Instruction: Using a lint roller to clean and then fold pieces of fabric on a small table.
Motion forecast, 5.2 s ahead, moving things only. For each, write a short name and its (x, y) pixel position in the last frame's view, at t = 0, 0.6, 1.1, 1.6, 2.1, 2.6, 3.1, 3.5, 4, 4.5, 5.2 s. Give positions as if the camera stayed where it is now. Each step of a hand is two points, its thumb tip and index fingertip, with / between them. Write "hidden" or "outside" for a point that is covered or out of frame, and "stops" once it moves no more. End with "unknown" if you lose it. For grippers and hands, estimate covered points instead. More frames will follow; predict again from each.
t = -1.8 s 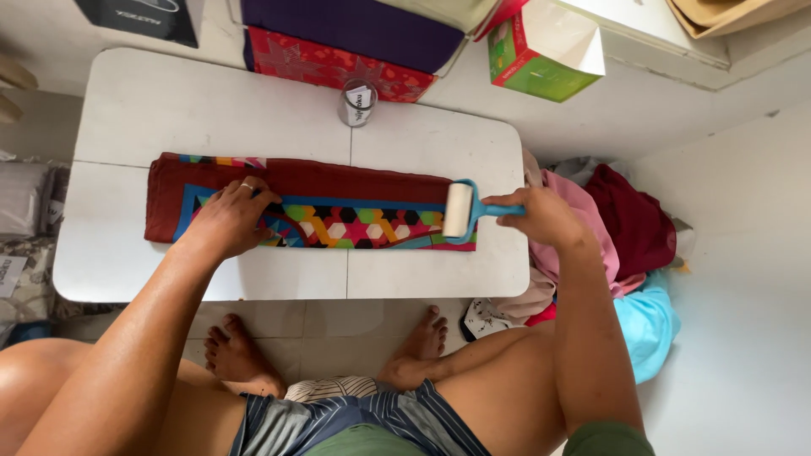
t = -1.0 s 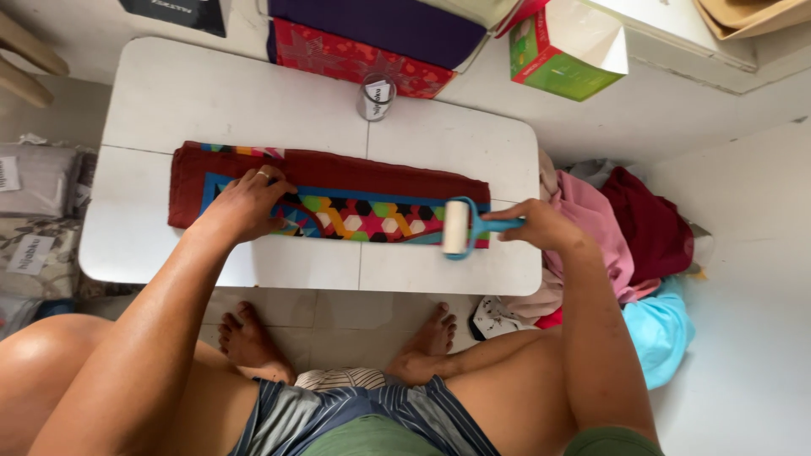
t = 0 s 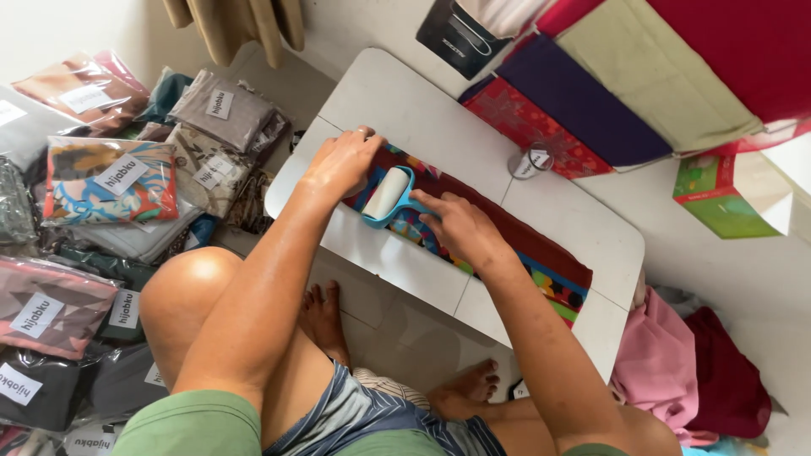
blue lint roller: (397, 198) (381, 185) (438, 196) (403, 171) (549, 265) (584, 289) (590, 294) (525, 272) (552, 298) (429, 225) (451, 238)
left hand: (354, 169)/(376, 147) (355, 158)/(371, 141) (355, 160)/(367, 136) (374, 185)/(388, 130) (385, 180)/(391, 155) (391, 201)/(383, 150) (394, 200)/(388, 152) (404, 220)/(405, 196) (389, 216)/(395, 190) (370, 171)/(366, 159) (368, 200)/(365, 168)
right hand: (424, 216)/(413, 189) (398, 198)/(386, 171) (455, 205)/(444, 186) (431, 186)/(417, 163) (592, 281)/(577, 262) (634, 312)/(620, 287) (642, 318)/(625, 296) (579, 301)/(570, 277) (598, 326)/(589, 300) (469, 247)/(452, 221) (495, 265)/(482, 239)

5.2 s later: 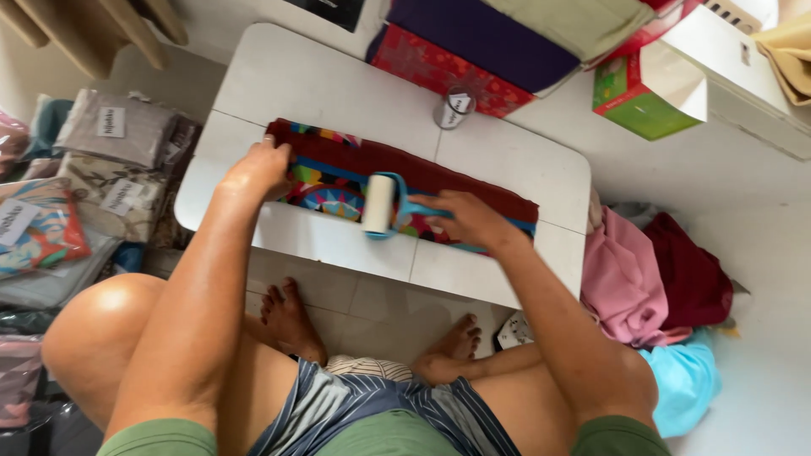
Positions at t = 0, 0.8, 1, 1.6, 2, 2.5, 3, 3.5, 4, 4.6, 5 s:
blue lint roller: (392, 205) (463, 205) (400, 180) (332, 158) (514, 210) (599, 164) (692, 99) (685, 110) stops
maroon scarf with colorful pattern: (403, 194) (403, 194) (403, 194) (403, 194) (403, 194) (403, 194) (403, 194) (403, 194) (410, 203) (481, 230) (432, 218)
left hand: (294, 188)/(282, 155) (293, 151)/(290, 135) (290, 140)/(285, 119) (286, 179)/(285, 156) (297, 187)/(293, 156) (373, 178)/(379, 154) (421, 214)/(429, 170) (426, 219)/(423, 174) (425, 223)/(421, 180) (527, 234)/(506, 196) (434, 167)/(409, 179)
right hand: (429, 222)/(411, 199) (491, 214)/(478, 197) (427, 187)/(411, 169) (370, 172)/(351, 146) (546, 225)/(533, 202) (625, 194)/(631, 163) (688, 92)/(747, 80) (535, 201)/(579, 199) (537, 213)/(540, 213) (596, 222)/(614, 221) (442, 189)/(448, 176)

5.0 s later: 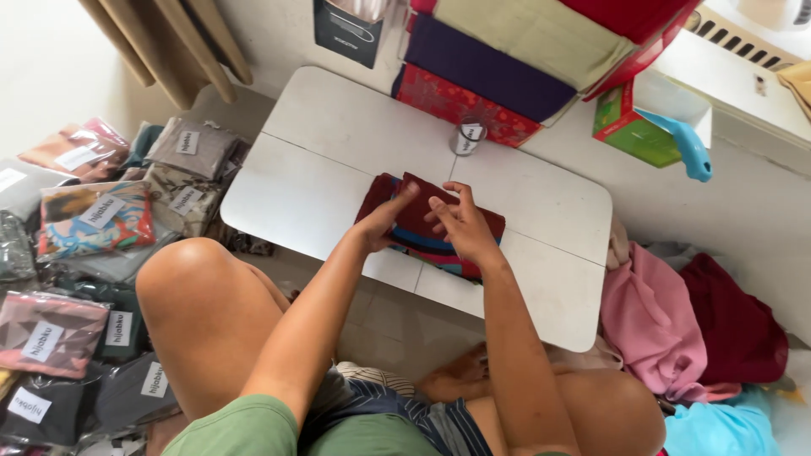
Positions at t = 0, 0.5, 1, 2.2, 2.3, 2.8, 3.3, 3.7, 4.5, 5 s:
blue lint roller: (674, 132) (674, 132) (674, 132) (452, 210) (446, 221) (444, 216) (403, 202) (375, 190) (491, 225) (498, 232)
maroon scarf with colorful pattern: (428, 228) (422, 225) (417, 216) stops
left hand: (424, 176)/(413, 194) (375, 202)/(367, 172) (412, 234)/(405, 196) (367, 220)/(383, 194) (363, 222)/(381, 192) (362, 222)/(381, 189) (356, 204)/(363, 187) (352, 190)/(358, 174) (364, 226)/(382, 196) (357, 233)/(379, 195)
right hand: (432, 197)/(444, 190) (471, 213)/(485, 204) (430, 234)/(448, 206) (478, 216)/(469, 203) (473, 231)/(458, 218) (471, 227)/(454, 216) (429, 211)/(412, 198) (400, 200)/(383, 188) (522, 233)/(501, 219) (524, 238)/(507, 223)

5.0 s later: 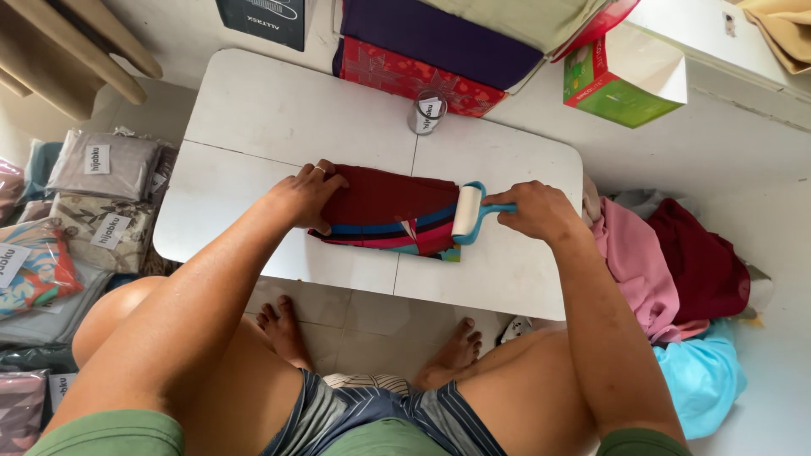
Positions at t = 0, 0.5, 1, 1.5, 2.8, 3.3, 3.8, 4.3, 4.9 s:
blue lint roller: (476, 212) (427, 234) (343, 220) (334, 223) (446, 240) (445, 215) (453, 193) (458, 229) (353, 215)
left hand: (323, 235)/(340, 187) (319, 241)/(338, 187) (306, 206)/(322, 186) (312, 193)/(332, 185) (337, 230)/(354, 195) (334, 232)/(352, 200) (332, 233)/(352, 200) (319, 221)/(337, 191) (293, 193)/(303, 172)
right hand: (505, 215)/(485, 201) (452, 238)/(430, 228) (364, 228)/(348, 219) (366, 240)/(344, 222) (462, 249)/(463, 246) (469, 221)/(472, 220) (466, 210)/(468, 202) (481, 234)/(469, 222) (380, 224)/(361, 210)

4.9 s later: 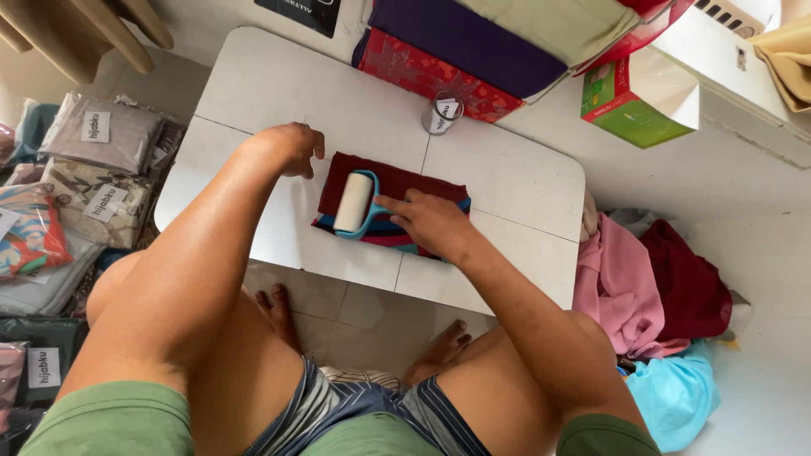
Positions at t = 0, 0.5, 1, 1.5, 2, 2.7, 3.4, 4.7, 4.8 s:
blue lint roller: (364, 205) (360, 201) (381, 191) (385, 190) (497, 220) (658, 113) stops
maroon scarf with colorful pattern: (395, 199) (395, 199) (395, 199) (395, 199) (395, 199) (395, 199) (395, 224) (392, 214) (389, 212)
left hand: (304, 178)/(316, 157) (301, 179)/(310, 158) (300, 183)/(309, 160) (338, 197)/(347, 173) (348, 189)/(352, 177) (365, 197)/(383, 168) (358, 211)/(378, 181) (315, 223)/(342, 194) (298, 214)/(320, 191)
right hand: (394, 216)/(376, 200) (389, 208)/(371, 192) (408, 195)/(389, 182) (418, 193)/(398, 180) (525, 229)/(510, 214) (668, 128)/(729, 103) (441, 218)/(440, 198) (439, 244)/(432, 211) (439, 245)/(433, 212)

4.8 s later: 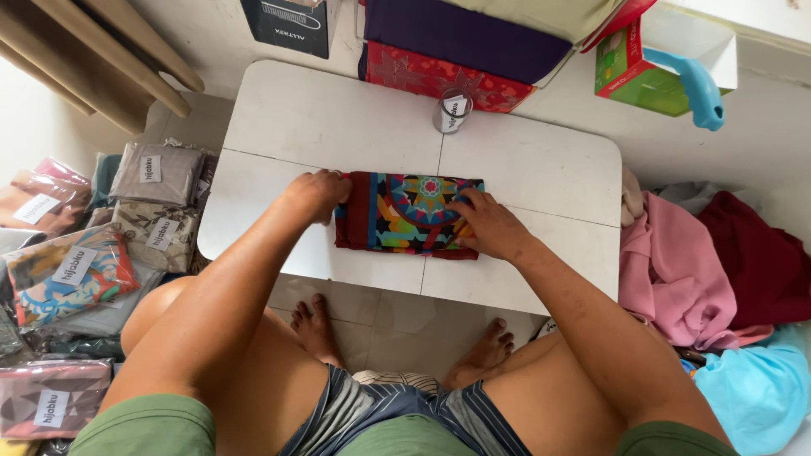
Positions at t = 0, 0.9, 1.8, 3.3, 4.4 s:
blue lint roller: (686, 76) (686, 76) (686, 76) (386, 192) (419, 196)
left hand: (322, 225)/(341, 200) (333, 236)/(332, 222) (365, 228)/(374, 210) (346, 222)/(350, 180) (347, 221)/(353, 194)
right hand: (459, 242)/(450, 209) (461, 242)/(454, 210) (586, 85)/(633, 52) (413, 197)/(393, 178) (446, 202)/(425, 183)

